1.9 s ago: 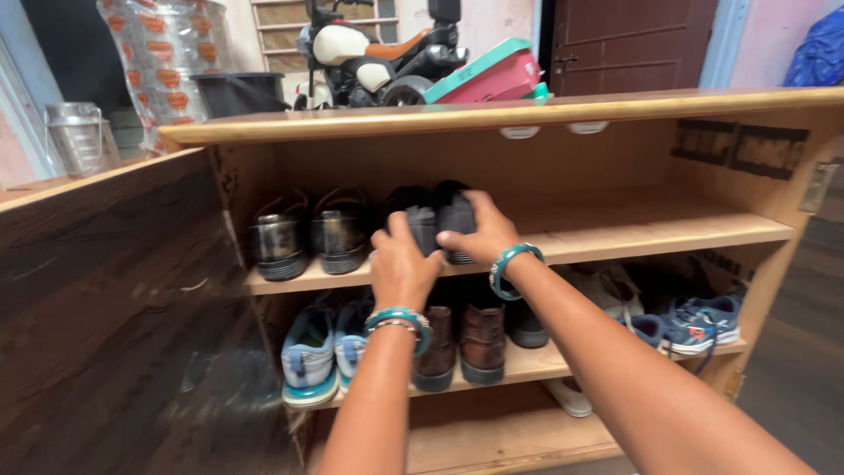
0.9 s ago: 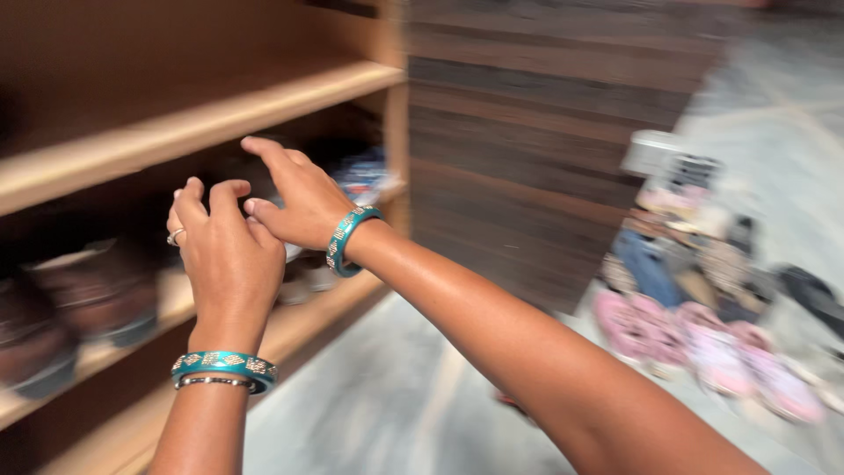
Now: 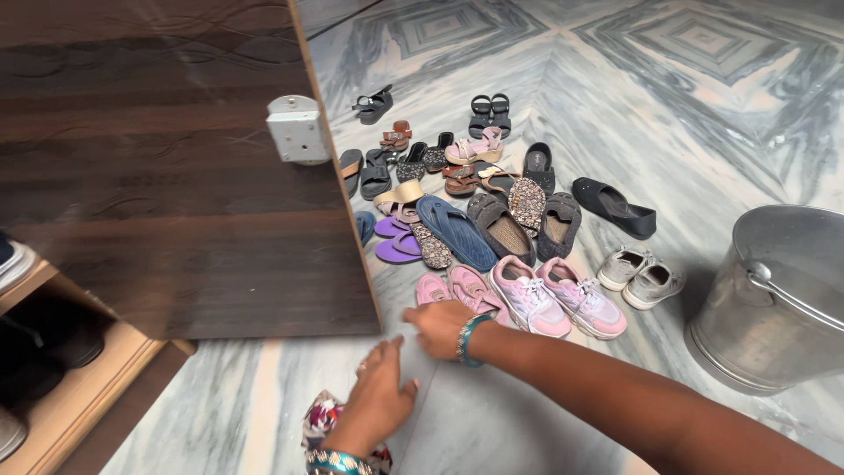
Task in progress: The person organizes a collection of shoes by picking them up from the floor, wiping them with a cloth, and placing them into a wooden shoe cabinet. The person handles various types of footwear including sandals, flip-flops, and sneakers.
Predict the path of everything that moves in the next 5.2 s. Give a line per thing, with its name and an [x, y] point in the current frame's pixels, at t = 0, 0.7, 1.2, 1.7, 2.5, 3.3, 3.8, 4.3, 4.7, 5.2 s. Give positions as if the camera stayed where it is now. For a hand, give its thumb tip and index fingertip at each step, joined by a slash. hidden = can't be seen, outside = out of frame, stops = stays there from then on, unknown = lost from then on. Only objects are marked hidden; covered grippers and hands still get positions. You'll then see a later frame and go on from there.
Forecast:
pair of pink sneakers: [464, 290] [464, 290] [469, 300] [468, 331] [471, 328] [476, 346] [476, 346] [470, 343] [509, 374] [515, 348]
pair of grey flats with tan insoles: [525, 227] [525, 217] [531, 223] [550, 257] [558, 261] stops
blue flip-flop: [456, 232] [456, 232] [456, 232] [456, 232] [456, 222] [411, 341] [417, 329] [386, 370] [325, 397] [270, 421]
left hand: [414, 382]/[396, 335] [492, 312]/[489, 283] [492, 337]/[489, 312] [475, 357]/[476, 348] [481, 349]/[452, 307] [394, 369]/[387, 364] [424, 339]/[398, 330] [389, 387]/[368, 352] [307, 415]/[309, 387] [293, 441]/[299, 421]
right hand: [423, 338]/[408, 321] [517, 247]/[534, 234] [530, 253]/[543, 245] [568, 289]/[583, 287] [459, 273]/[477, 221] [428, 319]/[442, 310] [432, 305]/[426, 289] [446, 355]/[435, 304] [479, 374]/[471, 328] [355, 343]/[402, 296]

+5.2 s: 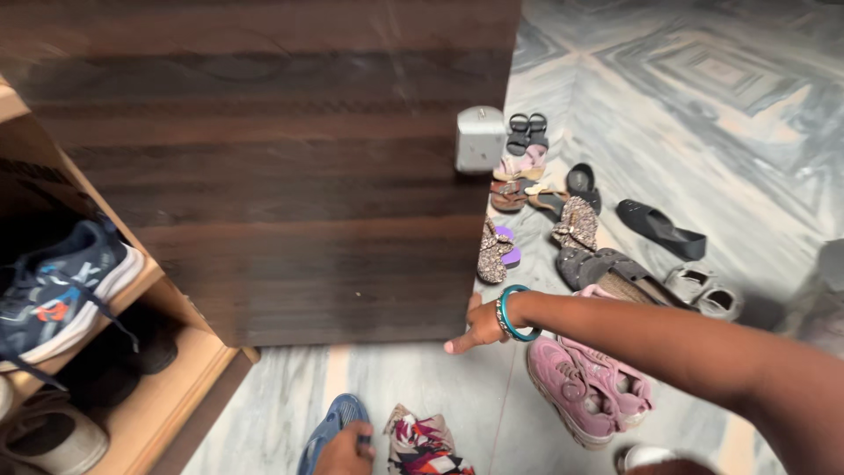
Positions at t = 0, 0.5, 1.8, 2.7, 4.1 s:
floral sandal: [491, 253] [491, 253] [442, 306] [435, 349] [435, 349]
floral sandal: [576, 224] [575, 217] [500, 288] hidden hidden
purple flip-flop: [505, 236] [505, 236] [505, 236] [492, 251] hidden
pink wedge sandal: [461, 211] [461, 211] [461, 211] [492, 220] [509, 237]
dark wooden cabinet door with lock: [290, 178] [295, 213] stops
left hand: [362, 453]/[365, 432] [517, 287]/[506, 276] [452, 336]/[418, 334] [492, 269]/[465, 266] [469, 251]/[434, 252]
right hand: [451, 353]/[480, 308] [511, 242]/[515, 223] [519, 312]/[484, 286] [504, 221]/[505, 220] [512, 233]/[499, 229]

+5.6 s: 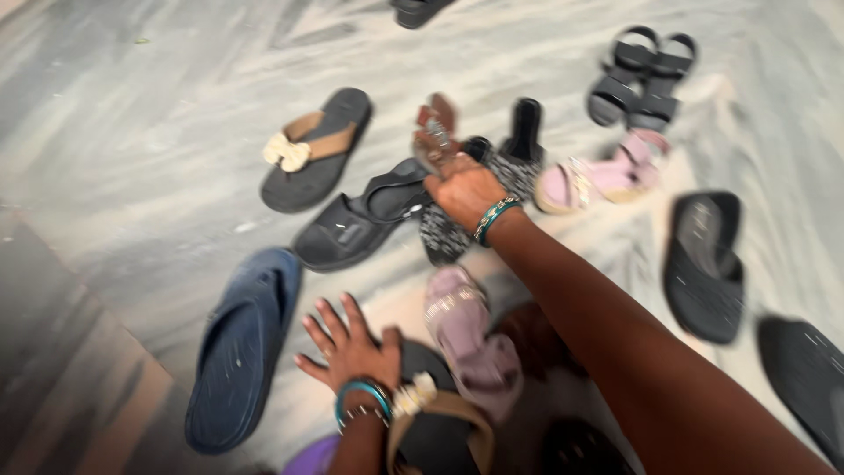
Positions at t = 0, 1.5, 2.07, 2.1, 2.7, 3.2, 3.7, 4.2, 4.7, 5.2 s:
brown toe-loop sandal: [530, 336] outside outside outside outside outside hidden hidden hidden hidden
brown toe-loop sandal: [437, 136] outside outside outside outside stops
left hand: [394, 330]/[342, 295] outside outside outside outside outside outside outside outside outside
right hand: [447, 191]/[442, 185] [573, 427]/[587, 362] outside outside outside outside outside outside outside outside

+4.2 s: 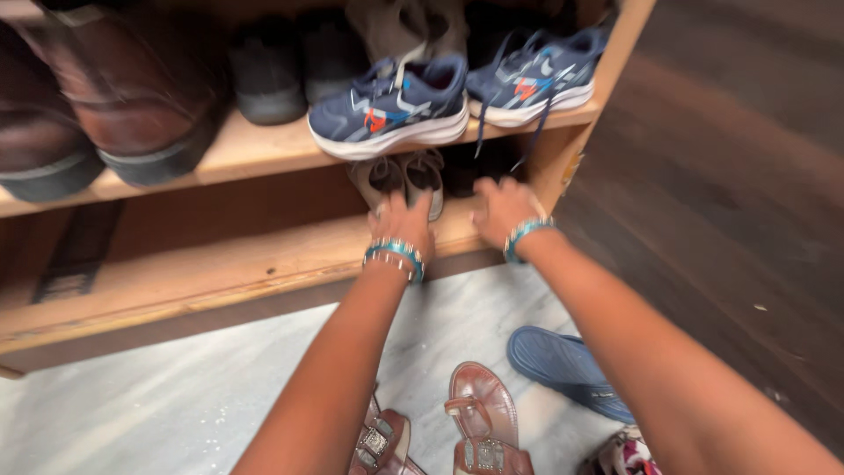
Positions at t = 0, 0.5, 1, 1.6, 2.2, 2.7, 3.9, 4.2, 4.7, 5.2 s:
brown toe-loop sandal: [380, 442] [380, 442] [380, 442] [380, 442] [380, 442] [380, 442] [380, 442] [365, 446] [395, 474] [395, 468]
pair of white sneakers: [400, 182] [401, 191] [370, 190] [272, 281] [144, 176] outside hidden hidden hidden hidden
pair of dark grey sneakers: [481, 165] [483, 175] [470, 190] [438, 300] [462, 192] outside hidden hidden hidden hidden
multicoloured patterned cloth: [622, 455] [622, 455] [622, 455] [622, 455] [622, 455] [622, 455] [622, 455] outside [478, 407] [483, 410]
left hand: [434, 238]/[428, 194] [431, 225]/[415, 197] [384, 230]/[377, 224] [264, 365]/[251, 320] outside/[16, 339] [357, 7]/outside [439, 340]/[438, 325] [413, 457]/[407, 421] [390, 459]/[386, 403] outside/[444, 406]
right hand: [471, 218]/[479, 185] [459, 206]/[468, 168] [457, 221]/[467, 204] [458, 376]/[472, 326] [509, 358]/[553, 271] [569, 10]/outside [470, 318]/[463, 295] outside/[585, 447] [521, 394]/[504, 357] outside/[500, 461]

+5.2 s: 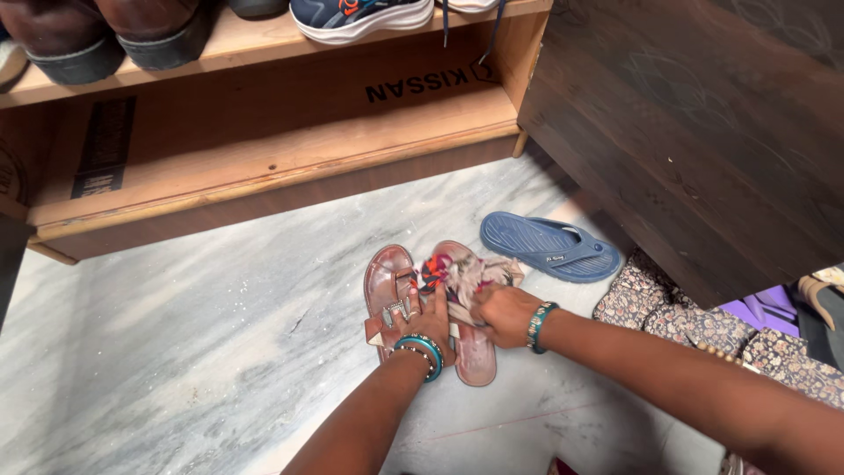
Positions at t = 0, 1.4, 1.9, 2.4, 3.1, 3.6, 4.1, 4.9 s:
brown toe-loop sandal: [393, 306] [383, 292] [368, 299] [350, 313] [350, 313] [369, 321] [421, 298] [507, 121]
brown toe-loop sandal: [467, 323] [467, 323] [467, 323] [467, 323] [478, 335] [475, 332] [481, 304] [547, 122]
multicoloured patterned cloth: [470, 280] [422, 243] [441, 278] [401, 256] [306, 281] stops
left hand: [456, 359]/[437, 282] [446, 347]/[402, 285] [436, 346]/[395, 282] [394, 248]/[376, 212] [355, 301]/[356, 262] [386, 345]/[373, 295] [415, 318]/[382, 269] [439, 156]/[422, 117]
right hand: [488, 332]/[483, 320] [424, 272]/[396, 263] [437, 269]/[427, 247] [389, 252]/[385, 203] [485, 351]/[458, 315] [488, 362]/[483, 280] [483, 331]/[481, 276] [522, 142]/[506, 109]

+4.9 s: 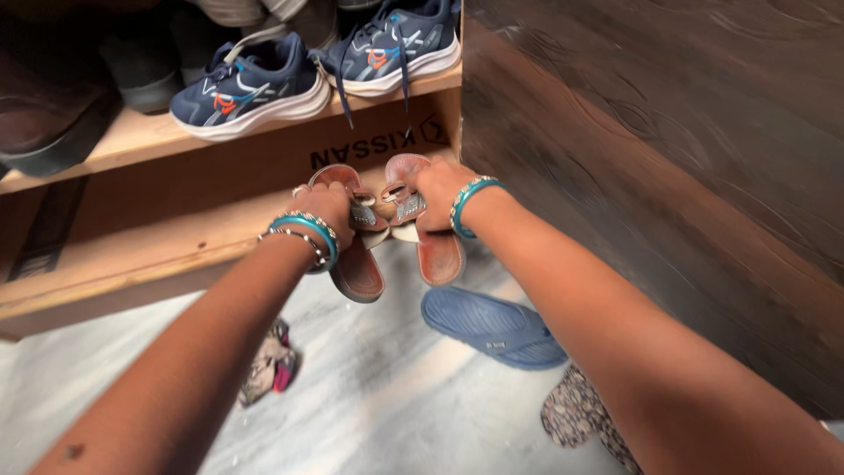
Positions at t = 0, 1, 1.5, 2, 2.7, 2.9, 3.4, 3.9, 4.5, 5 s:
floral sandal: [576, 406] [576, 406] [576, 406] [576, 406] [576, 406] [576, 406] [576, 406] [579, 404] [565, 426] [395, 306]
floral sandal: [591, 449] [591, 449] [591, 449] [591, 449] [591, 449] [591, 449] [591, 449] [591, 449] outside [481, 390]
brown toe-loop sandal: [348, 231] [332, 163] [377, 166] [390, 164] stops
brown toe-loop sandal: [422, 218] [421, 179] [433, 168] [434, 171] [436, 160] stops
left hand: [347, 236]/[334, 196] [369, 242]/[357, 174] [413, 192]/[386, 163] [414, 182]/[386, 162] [426, 209]/[414, 189] [488, 272]/[486, 261] [595, 371]/[591, 356] [576, 417]/[591, 383] [569, 429]/[573, 407] [391, 303]/[388, 297]
right hand: [424, 226]/[412, 192] [409, 233]/[448, 183] [435, 190]/[439, 155] [430, 189]/[436, 164] [440, 237]/[435, 200] [494, 302]/[486, 252] [624, 383]/[611, 358] [649, 416]/[627, 374] outside/[674, 462] [499, 399]/[514, 365]

